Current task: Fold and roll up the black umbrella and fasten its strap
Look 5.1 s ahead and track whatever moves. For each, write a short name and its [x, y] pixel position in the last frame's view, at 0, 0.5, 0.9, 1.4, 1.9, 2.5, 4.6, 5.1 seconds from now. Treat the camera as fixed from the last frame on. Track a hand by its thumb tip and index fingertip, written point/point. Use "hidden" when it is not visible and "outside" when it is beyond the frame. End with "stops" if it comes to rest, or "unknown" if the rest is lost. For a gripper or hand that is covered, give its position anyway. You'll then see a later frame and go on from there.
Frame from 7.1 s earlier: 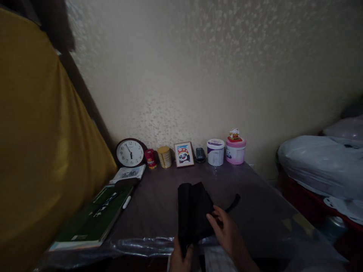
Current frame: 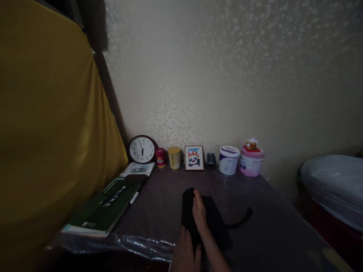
left hand: [196, 247]/[189, 230] [193, 263]/[187, 233] [194, 266]/[186, 237] [192, 265]/[182, 231] [191, 264]/[183, 238] [186, 258]/[181, 235] [195, 259]/[186, 223] [193, 261]/[186, 225]
right hand: [195, 198]/[193, 191] [190, 203]/[188, 195] [186, 202]/[186, 194] [184, 202]/[184, 193] [184, 214]/[180, 209] [185, 240]/[177, 235] unknown

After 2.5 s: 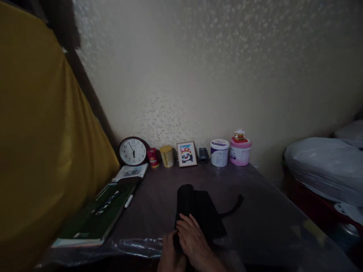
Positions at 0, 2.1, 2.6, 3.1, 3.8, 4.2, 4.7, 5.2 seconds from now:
left hand: [183, 249]/[178, 229] [193, 249]/[182, 217] [191, 251]/[183, 219] [189, 252]/[185, 226] [192, 246]/[172, 218] [189, 241]/[178, 218] [190, 245]/[179, 221] [189, 246]/[179, 223]

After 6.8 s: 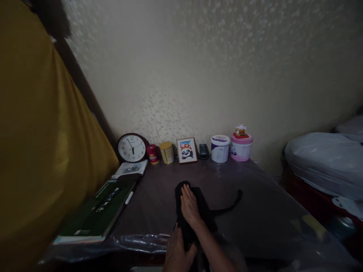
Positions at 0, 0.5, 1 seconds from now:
right hand: [183, 196]/[181, 188] [180, 219]/[176, 208] [187, 212]/[182, 210]

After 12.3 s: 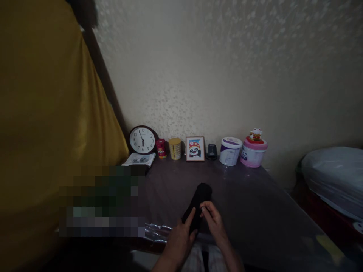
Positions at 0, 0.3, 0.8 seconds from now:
right hand: [203, 207]/[201, 208] [198, 203]/[197, 204] [195, 200]/[191, 201]

